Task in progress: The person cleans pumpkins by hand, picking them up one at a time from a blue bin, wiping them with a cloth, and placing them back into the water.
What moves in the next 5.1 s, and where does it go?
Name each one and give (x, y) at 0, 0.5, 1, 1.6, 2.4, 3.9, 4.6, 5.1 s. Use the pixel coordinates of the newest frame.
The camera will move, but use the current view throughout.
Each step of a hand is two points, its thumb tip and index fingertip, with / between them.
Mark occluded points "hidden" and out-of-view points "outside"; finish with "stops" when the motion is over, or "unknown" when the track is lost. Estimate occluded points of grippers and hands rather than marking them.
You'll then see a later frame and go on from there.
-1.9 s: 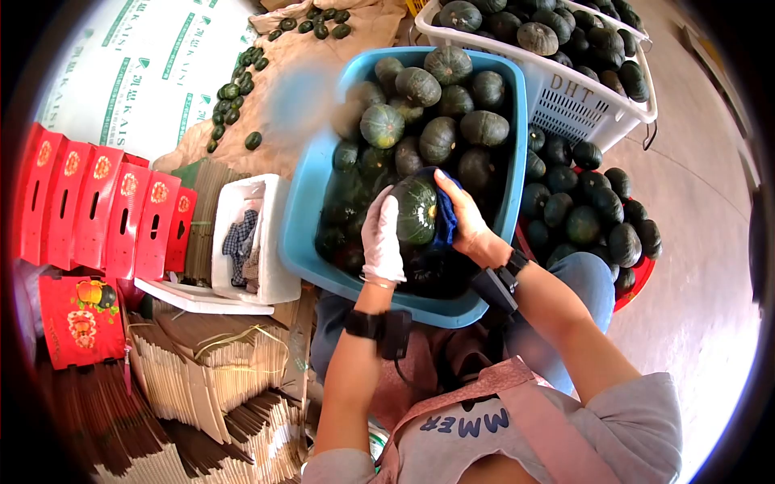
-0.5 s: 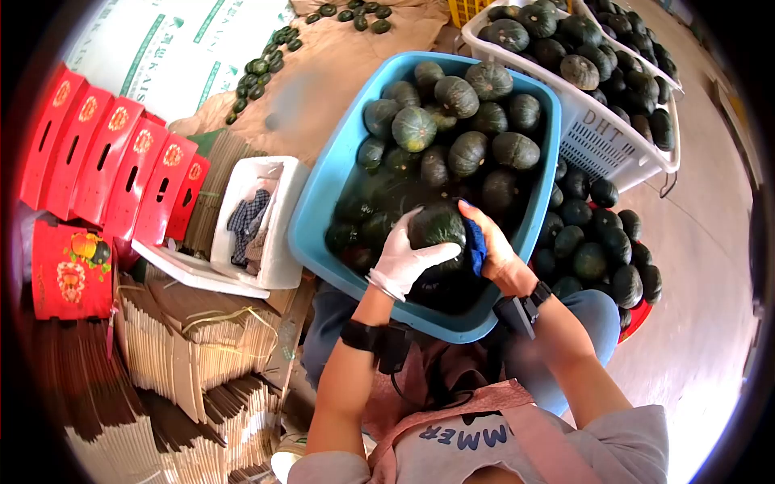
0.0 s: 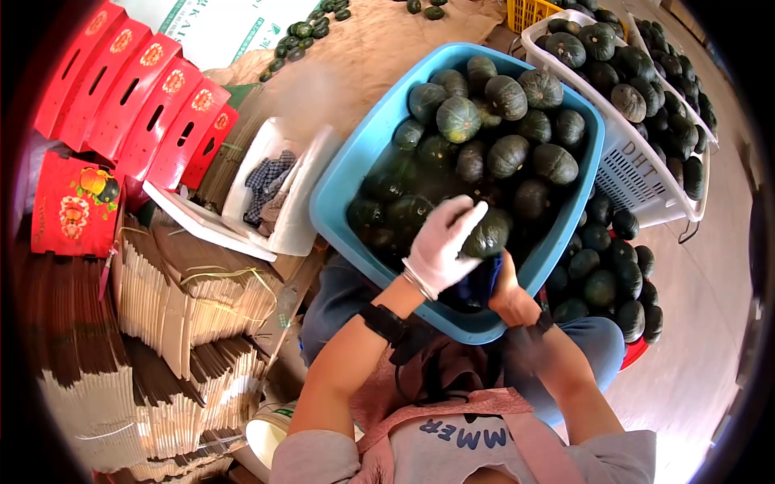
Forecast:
blue cloth: (480, 281) (472, 195) (481, 214) (494, 246) (498, 212) (506, 241) (487, 267) (488, 211)
dark green pumpkin: hidden hidden hidden (474, 211) (461, 191) (482, 224) (462, 233) hidden
left hand: (480, 247)/(472, 198) (416, 202)/(411, 180) (426, 229)/(425, 193) (482, 206)/(446, 178) (463, 188)/(444, 180) (496, 267)/(498, 188) (470, 247)/(462, 202) (424, 183)/(417, 181)
right hand: (490, 233)/(465, 233) (463, 203)/(474, 198) (451, 198)/(454, 199) (509, 197)/(476, 199) (487, 194)/(475, 184) (508, 191)/(485, 195) (485, 210)/(468, 223) (474, 187)/(471, 196)

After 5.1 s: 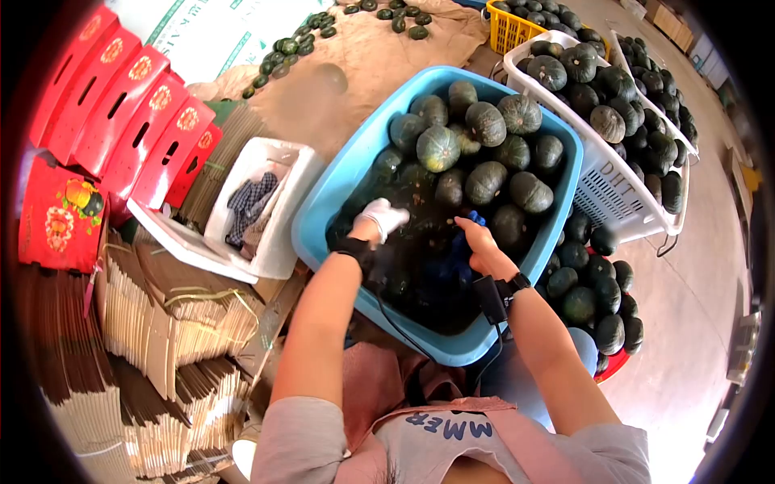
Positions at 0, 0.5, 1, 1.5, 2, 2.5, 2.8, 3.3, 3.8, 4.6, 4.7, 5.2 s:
blue cloth: (466, 236) (422, 232) (450, 225) (463, 235) (457, 235) (485, 267) (486, 242) (481, 239) (472, 264) (442, 226) (437, 225) (445, 229)
dark green pumpkin: hidden hidden (424, 223) (435, 240) (448, 264) (464, 247) (453, 248) (447, 257) (440, 256) hidden hidden hidden
left hand: (404, 209)/(397, 206) (402, 226)/(405, 213) (432, 212)/(415, 196) (440, 220)/(435, 215) (429, 215)/(448, 227) (438, 206)/(461, 212) (469, 253)/(449, 212) (453, 247)/(441, 221) (442, 242)/(441, 233) (416, 249)/(401, 224) (416, 250)/(406, 225) (417, 201)/(425, 208)
right hand: (453, 213)/(450, 221) (424, 240)/(428, 236) (443, 193)/(426, 203) (446, 223)/(445, 222) (441, 230)/(450, 231) (500, 207)/(465, 214) (473, 208)/(457, 212) (465, 232)/(454, 227) (446, 260)/(440, 249) (429, 219)/(438, 226) (424, 217)/(435, 224) (427, 229)/(431, 223)

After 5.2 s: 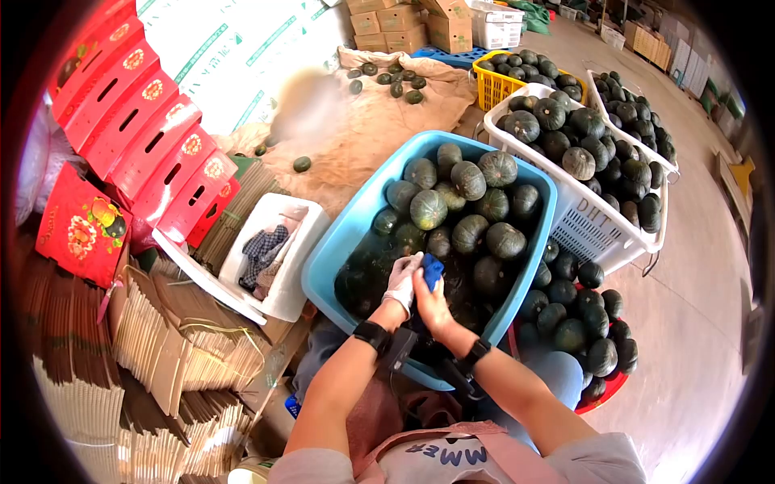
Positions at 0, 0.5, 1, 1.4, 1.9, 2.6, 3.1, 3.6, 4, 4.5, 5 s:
blue cloth: (431, 270) (431, 274) (449, 297) (452, 292) (447, 280) (455, 270) (455, 281) (462, 269) (466, 262) (448, 273) (430, 284)
dark green pumpkin: (414, 286) (417, 294) (432, 288) (426, 294) (426, 296) (429, 295) (436, 308) (419, 281) hidden hidden hidden
left hand: (409, 249)/(416, 256) (412, 258)/(409, 266) (426, 267)/(428, 258) (431, 306)/(430, 274) (434, 314)/(438, 263) (440, 278)/(430, 262) (445, 281)/(430, 269) (433, 289)/(421, 270) (349, 200)/(355, 207) (429, 266)/(423, 266) (419, 255)/(436, 268)
right hand: (415, 269)/(421, 266) (419, 269)/(419, 271) (451, 261)/(431, 266) (436, 264)/(430, 275) (436, 281)/(430, 274) (444, 263)/(438, 273) (439, 296)/(437, 287) (433, 289)/(432, 290) (445, 267)/(451, 268) (426, 271)/(418, 276) (416, 287)/(415, 280)

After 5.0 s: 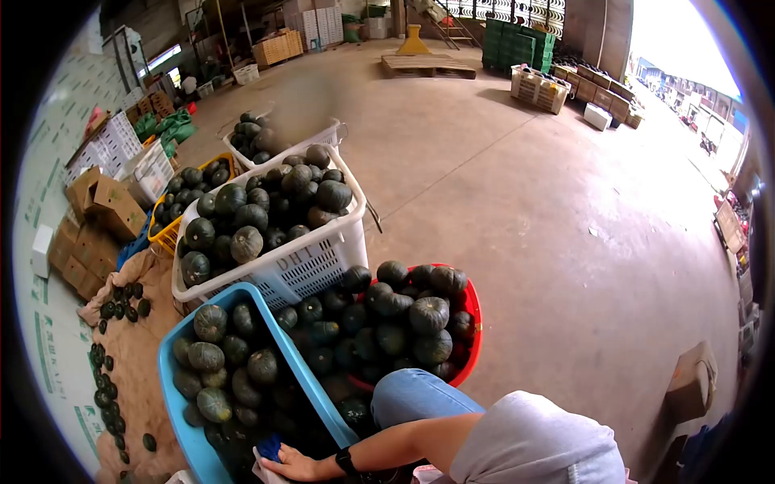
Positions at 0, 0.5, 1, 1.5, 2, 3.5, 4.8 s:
blue cloth: (269, 449) (263, 449) (268, 443) (265, 439) (263, 435) (289, 444) (258, 451)
left hand: (232, 451)/(253, 442) (233, 457)/(249, 446) (245, 455)/(257, 443) (255, 449)/(259, 442) (256, 458)/(266, 447) (255, 468)/(248, 459) (227, 455)/(233, 458)
right hand: (263, 464)/(262, 455) (256, 462)/(261, 455) (268, 460)/(255, 453) (260, 431)/(261, 446) (250, 446)/(261, 443) (267, 442)/(289, 437) (247, 465)/(263, 460)

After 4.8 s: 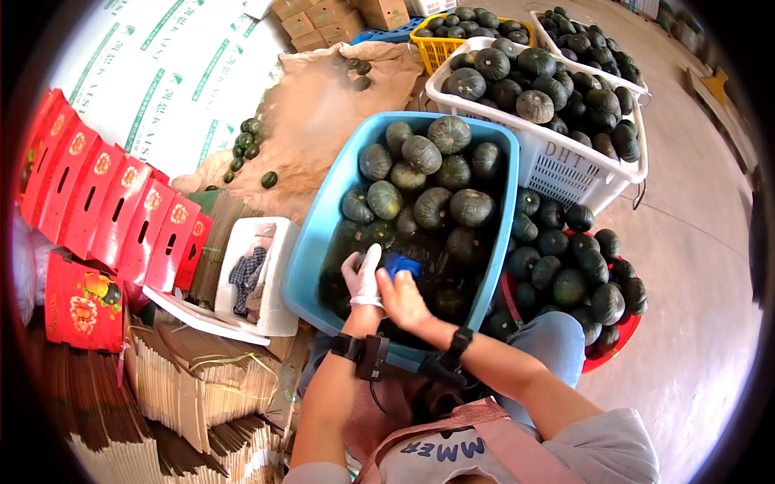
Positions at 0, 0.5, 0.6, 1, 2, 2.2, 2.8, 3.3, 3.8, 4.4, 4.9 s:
blue cloth: (401, 265) (388, 255) (386, 253) (401, 262) (393, 267) (404, 270) (387, 297) (394, 279) (393, 261) (401, 257) (420, 266)
dark green pumpkin: (378, 278) (405, 284) (402, 284) (389, 286) (382, 288) (405, 298) (336, 208) hidden hidden hidden hidden
dark green pumpkin: hidden hidden hidden hidden hidden hidden hidden hidden (359, 269) (400, 289) (402, 272)
left hand: (366, 243)/(365, 249) (402, 265)/(394, 250) (392, 258)/(382, 244) (373, 251)/(394, 253) (374, 259)/(372, 259) (403, 278)/(397, 272) (355, 234)/(341, 209) (351, 276)/(337, 266) (360, 263)/(351, 255) (387, 260)/(398, 262) (370, 248)/(384, 244)
right hand: (380, 268)/(391, 275) (396, 234)/(384, 253) (393, 238)/(386, 252) (385, 265)/(388, 262) (379, 276)/(382, 260) (400, 251)/(389, 271) (393, 261)/(372, 272) (389, 256)/(406, 262) (384, 247)/(387, 251) (383, 261)/(392, 266) (419, 236)/(395, 249)

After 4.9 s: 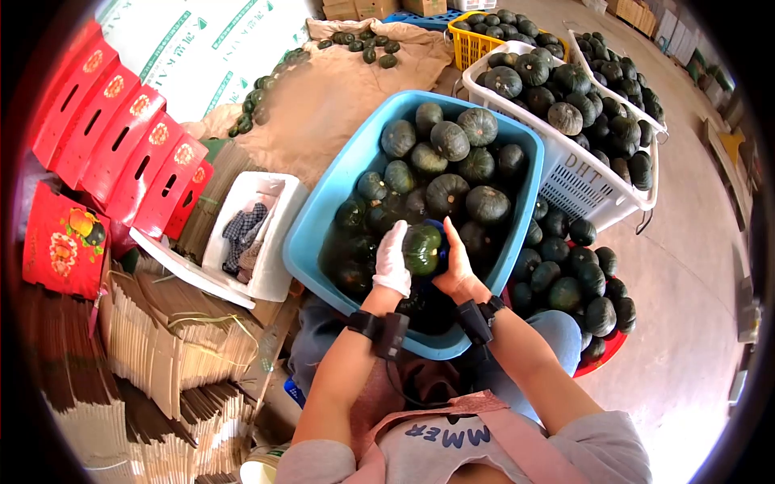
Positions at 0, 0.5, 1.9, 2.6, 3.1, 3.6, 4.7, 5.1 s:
blue cloth: (441, 246) (416, 248) hidden (421, 225) (422, 236) hidden (440, 241) (439, 254)
dark green pumpkin: (421, 249) (399, 249) hidden hidden hidden hidden hidden hidden
dark green pumpkin: hidden hidden hidden (395, 240) (417, 267) (419, 245) (406, 257) (411, 254)
left hand: (393, 219)/(407, 218) (385, 218)/(381, 233) (388, 201)/(381, 209) (372, 207)/(383, 201) (418, 240)/(413, 230) (393, 224)/(388, 210) (386, 227)/(391, 218) (378, 233)/(402, 225)
right hand: (445, 215)/(419, 225) (406, 260)/(407, 238) (424, 225)/(423, 236) (417, 223)/(407, 226) (422, 219)/(407, 233) (447, 218)/(421, 227) (426, 234)/(416, 236) (436, 231)/(421, 233)

